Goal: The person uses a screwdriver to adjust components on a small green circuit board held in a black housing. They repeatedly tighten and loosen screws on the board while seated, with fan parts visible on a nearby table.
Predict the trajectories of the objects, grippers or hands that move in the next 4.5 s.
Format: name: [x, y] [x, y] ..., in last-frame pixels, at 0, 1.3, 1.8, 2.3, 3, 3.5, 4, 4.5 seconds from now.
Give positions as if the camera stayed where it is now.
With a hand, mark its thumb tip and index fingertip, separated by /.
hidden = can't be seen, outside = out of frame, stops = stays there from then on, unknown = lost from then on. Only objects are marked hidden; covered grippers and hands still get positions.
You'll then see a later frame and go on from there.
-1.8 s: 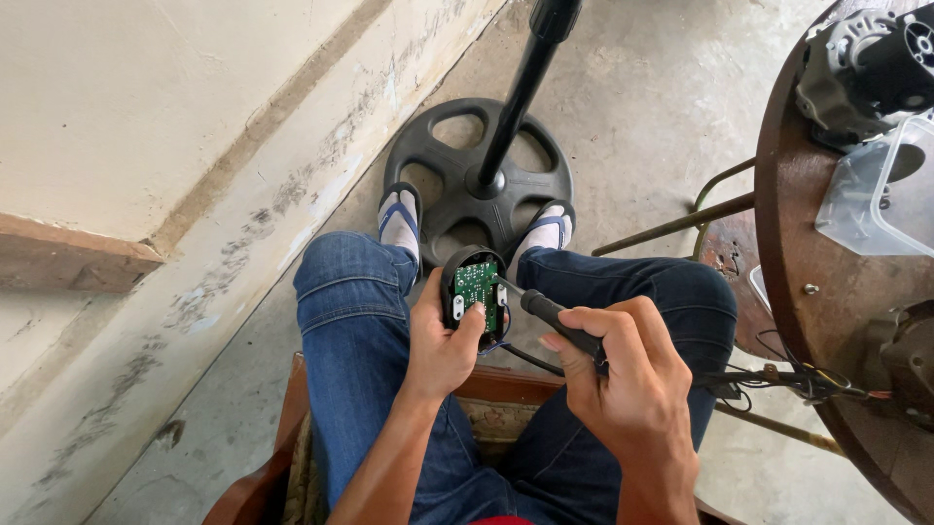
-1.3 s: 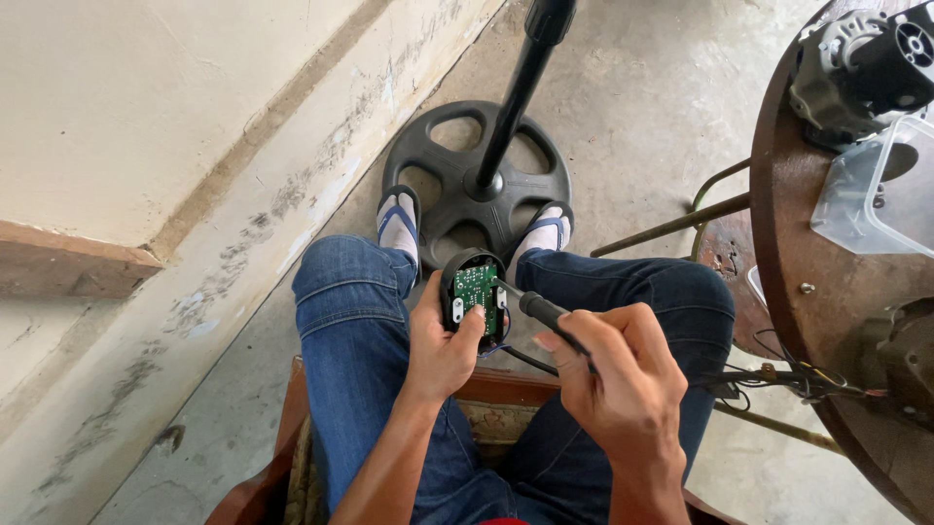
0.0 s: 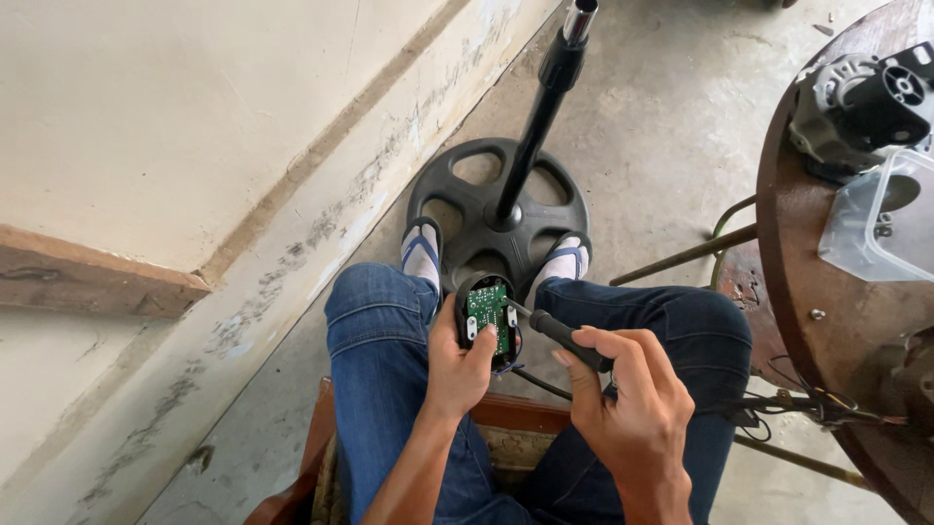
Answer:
right hand: [564, 345]/[587, 335] [567, 345]/[585, 333] [562, 342]/[587, 331] [564, 353]/[572, 333] [563, 358]/[572, 338] [578, 364]/[581, 349] [571, 357]/[584, 343] [567, 359]/[578, 344]

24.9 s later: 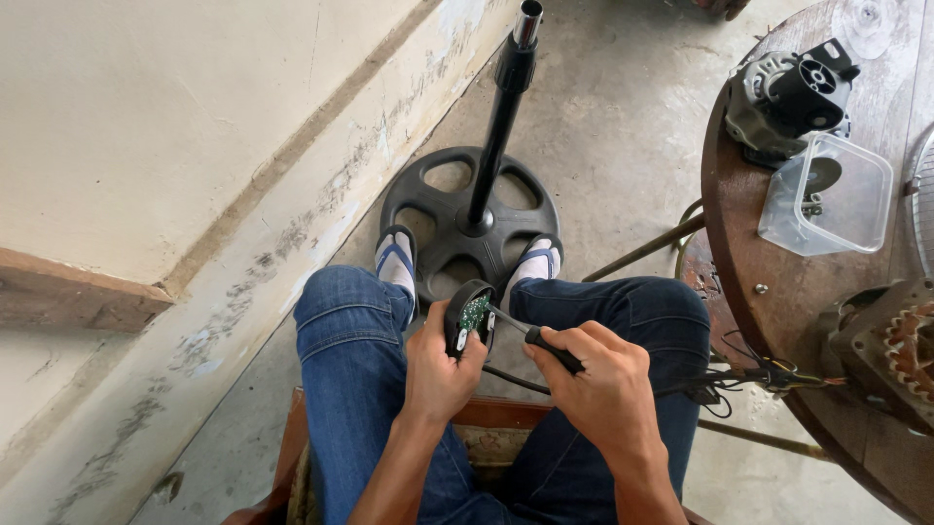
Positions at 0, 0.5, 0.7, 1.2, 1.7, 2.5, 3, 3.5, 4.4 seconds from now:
black-handled screwdriver: [539, 338] [541, 337] [541, 335] [542, 334] [543, 334] [525, 350] [521, 347] [533, 344] [529, 353]
left hand: [473, 331]/[467, 305] [474, 331]/[470, 306] [473, 331]/[469, 306] [475, 332]/[470, 307] [476, 332]/[470, 304] [479, 328]/[477, 312] [479, 328]/[476, 309] [487, 331]/[486, 316] [485, 333]/[476, 300]
right hand: [530, 348]/[544, 329] [530, 345]/[545, 328] [532, 344]/[546, 327] [535, 341]/[546, 331] [538, 341]/[548, 335] [516, 356]/[529, 336] [519, 365]/[517, 334] [521, 340]/[545, 310] [529, 369]/[527, 326]

